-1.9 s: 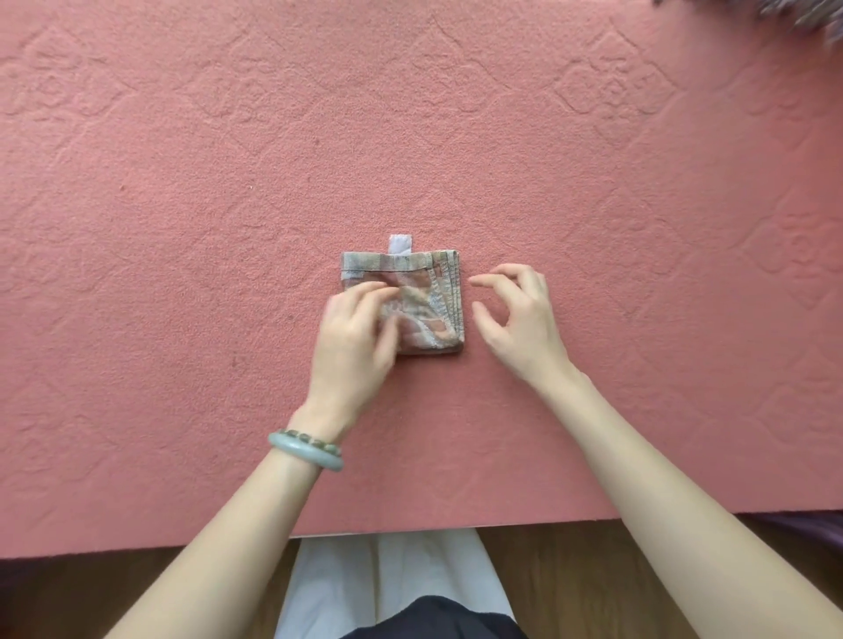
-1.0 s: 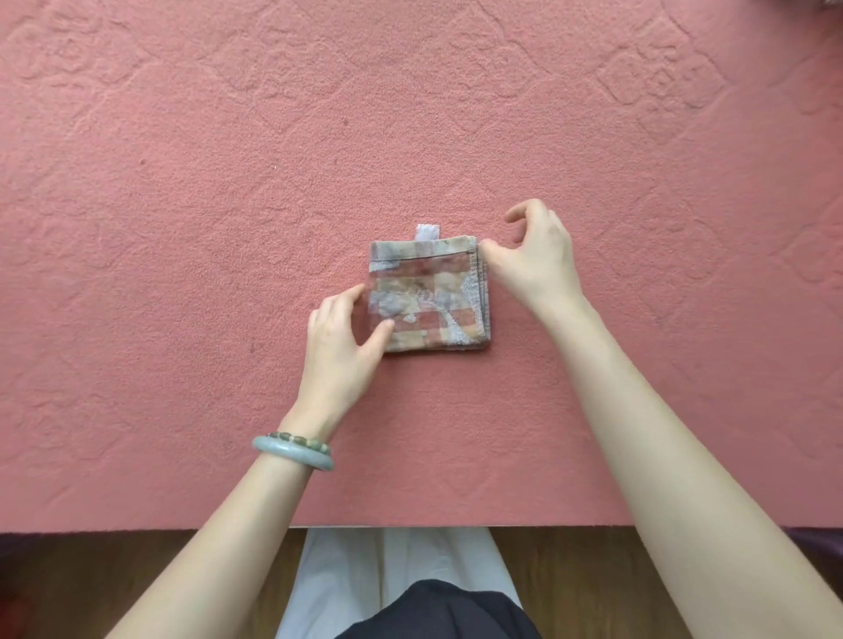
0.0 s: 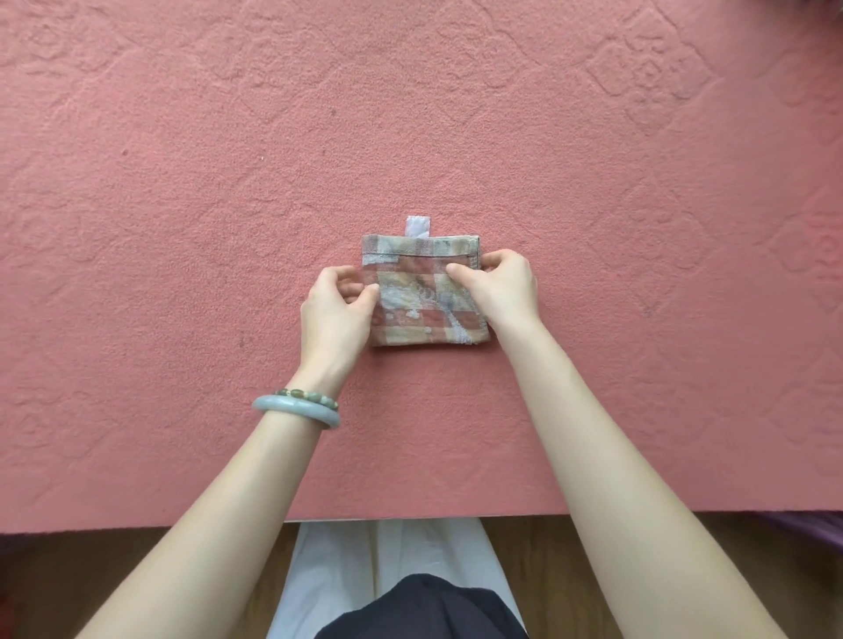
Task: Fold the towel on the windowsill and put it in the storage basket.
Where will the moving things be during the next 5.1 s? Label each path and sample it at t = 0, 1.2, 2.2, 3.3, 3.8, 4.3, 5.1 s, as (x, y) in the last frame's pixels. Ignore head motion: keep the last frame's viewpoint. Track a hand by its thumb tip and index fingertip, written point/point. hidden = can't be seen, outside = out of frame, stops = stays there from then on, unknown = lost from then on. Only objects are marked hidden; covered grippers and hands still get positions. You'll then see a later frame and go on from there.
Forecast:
plaid towel: (423, 291) (536, 394) hidden hidden hidden hidden hidden
left hand: (374, 282)/(357, 266) (450, 408)/(510, 282) unknown
right hand: (451, 261)/(475, 262) (626, 318)/(505, 357) unknown

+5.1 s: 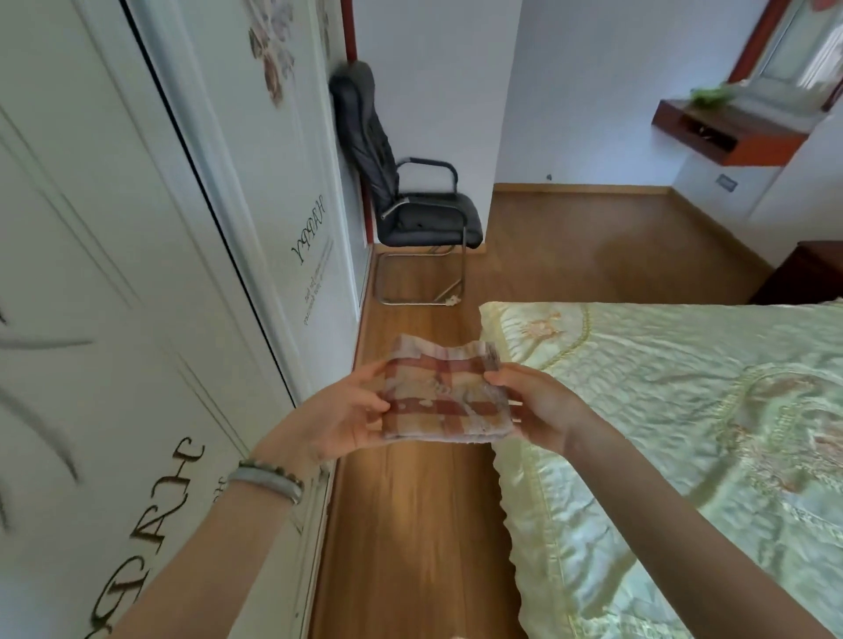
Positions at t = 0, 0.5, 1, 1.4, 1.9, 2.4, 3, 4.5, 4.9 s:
plaid towel: (445, 391) (461, 249) (474, 186) (480, 152) (516, 135) (567, 122) (648, 109) outside outside
left hand: (393, 413)/(412, 370) (431, 256)/(441, 240) (450, 188)/(458, 177) (459, 154)/(470, 143) (498, 134)/(509, 128) (551, 117)/(563, 116) (632, 104)/(647, 101) outside outside
right hand: (484, 377)/(474, 379) (485, 241)/(478, 249) (491, 177)/(486, 186) (496, 147)/(493, 154) (530, 132)/(529, 136) (580, 120)/(580, 124) (659, 110)/(661, 114) outside outside

